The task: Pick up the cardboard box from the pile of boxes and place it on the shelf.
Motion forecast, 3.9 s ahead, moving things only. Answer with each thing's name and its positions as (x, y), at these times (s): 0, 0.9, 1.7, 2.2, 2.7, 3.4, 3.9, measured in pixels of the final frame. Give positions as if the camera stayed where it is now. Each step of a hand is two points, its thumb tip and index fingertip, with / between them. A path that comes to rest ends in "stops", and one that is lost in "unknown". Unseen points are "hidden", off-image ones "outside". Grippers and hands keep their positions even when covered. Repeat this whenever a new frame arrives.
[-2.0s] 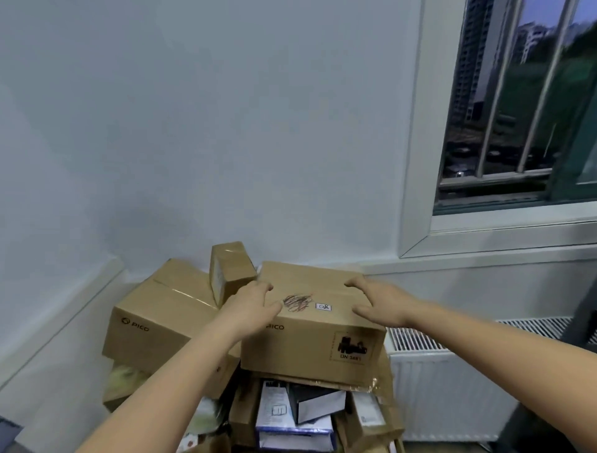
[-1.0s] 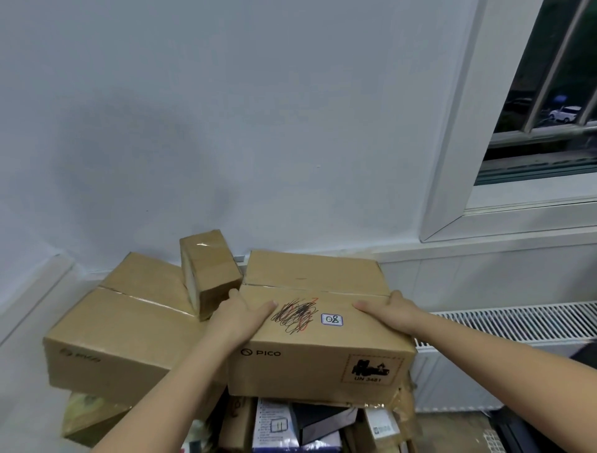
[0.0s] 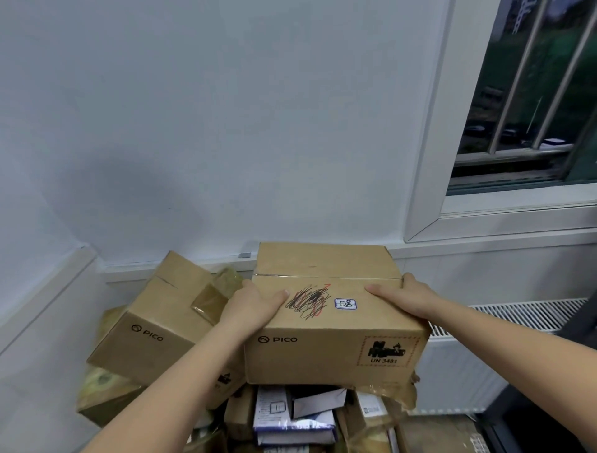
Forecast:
PICO cardboard box with scribble and 08 label: (334, 316) (293, 257) (204, 362) outside hidden hidden hidden
left hand: (286, 287)/(250, 284) (233, 262)/(194, 263) outside unknown
right hand: (367, 284)/(397, 282) (339, 238)/(371, 226) (270, 313)/(285, 260) outside unknown

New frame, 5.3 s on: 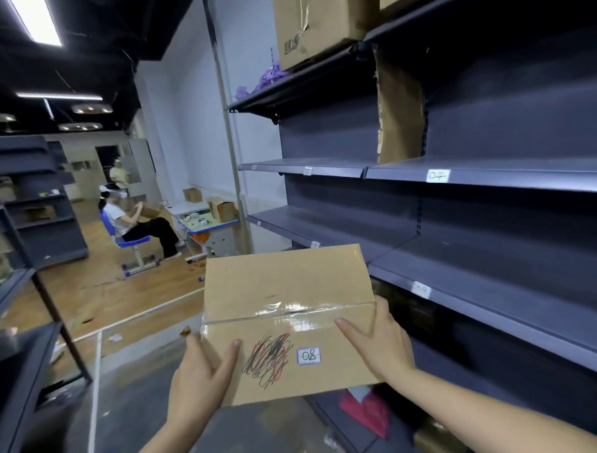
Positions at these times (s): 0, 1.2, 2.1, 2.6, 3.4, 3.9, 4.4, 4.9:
PICO cardboard box with scribble and 08 label: (289, 324) (295, 211) (326, 209) (328, 209) (333, 209) (333, 209) (312, 204) (305, 202)
left hand: (234, 337)/(211, 348) (275, 193)/(273, 197) (313, 194)/(316, 199) (318, 194)/(321, 198) (323, 197)/(326, 199) (322, 195)/(327, 199) (310, 194)/(316, 195) (331, 211)/(342, 210)
right hand: (338, 317)/(364, 300) (337, 204)/(337, 209) (365, 202)/(369, 207) (367, 199)/(373, 205) (377, 201)/(381, 207) (373, 198)/(384, 205) (349, 199)/(360, 200) (344, 217)/(357, 217)

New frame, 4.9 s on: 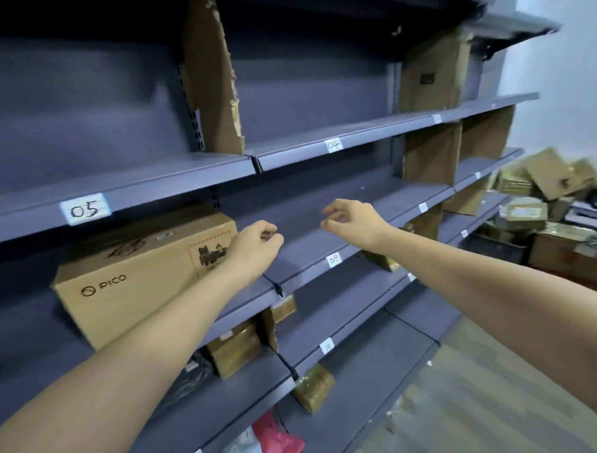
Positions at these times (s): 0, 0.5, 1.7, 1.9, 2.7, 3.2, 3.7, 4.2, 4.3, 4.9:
left hand: (278, 232)/(277, 225) (465, 193)/(462, 190) (578, 177)/(576, 172) (585, 174)/(583, 171) outside outside outside outside outside outside
right hand: (322, 221)/(323, 213) (508, 201)/(504, 185) outside outside outside outside outside outside outside outside

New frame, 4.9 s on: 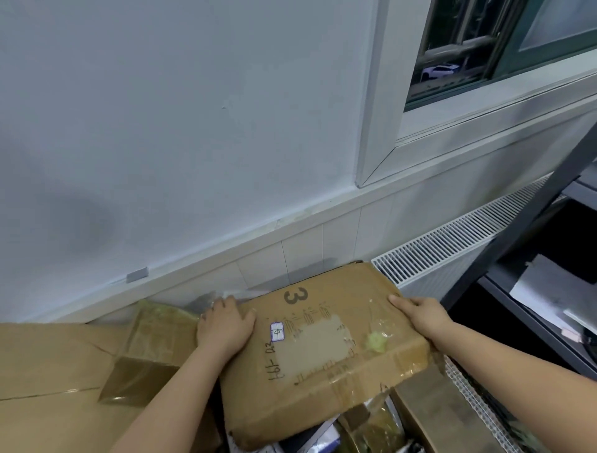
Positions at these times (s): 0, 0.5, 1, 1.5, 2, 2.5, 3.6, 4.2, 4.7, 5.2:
flat worn cardboard box marked 3: (322, 350) (331, 368) (292, 347) (225, 291) (170, 287) outside hidden hidden hidden hidden
left hand: (251, 306)/(232, 297) (291, 345)/(267, 338) (239, 315)/(221, 324) (114, 316)/(114, 318) (1, 401)/outside unknown
right hand: (386, 296)/(394, 308) (376, 283)/(380, 292) (356, 271)/(391, 224) (285, 303)/(316, 249) (274, 276)/(292, 191) (210, 438)/(211, 244) unknown

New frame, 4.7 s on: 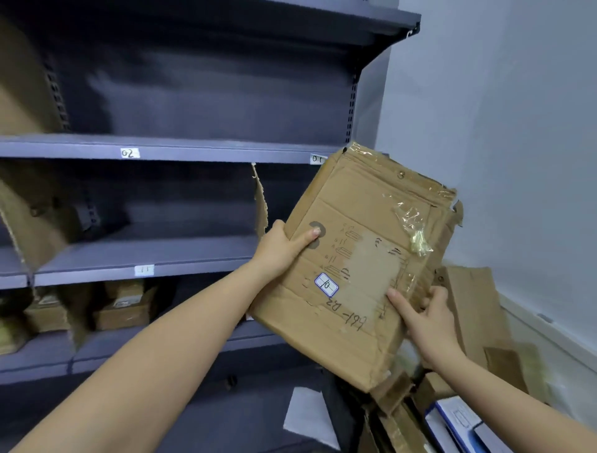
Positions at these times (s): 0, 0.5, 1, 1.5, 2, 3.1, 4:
flat worn cardboard box marked 3: (356, 266) (272, 277) (124, 303) outside outside outside outside
left hand: (318, 226)/(297, 232) (226, 251)/(205, 264) (62, 276)/(54, 296) outside outside outside outside
right hand: (388, 292)/(416, 286) (309, 285)/(334, 274) (190, 300)/(222, 279) (6, 375)/(90, 322) outside outside outside

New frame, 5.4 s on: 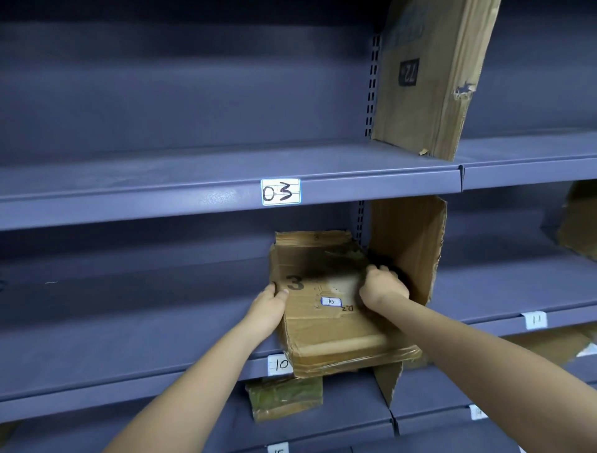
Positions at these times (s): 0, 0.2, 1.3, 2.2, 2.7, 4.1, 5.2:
flat worn cardboard box marked 3: (334, 301) (334, 302) (372, 328) hidden hidden hidden hidden
left hand: (285, 286)/(275, 281) (286, 287)/(274, 279) outside outside outside outside outside
right hand: (369, 283)/(369, 271) (368, 284)/(362, 272) outside outside outside outside outside

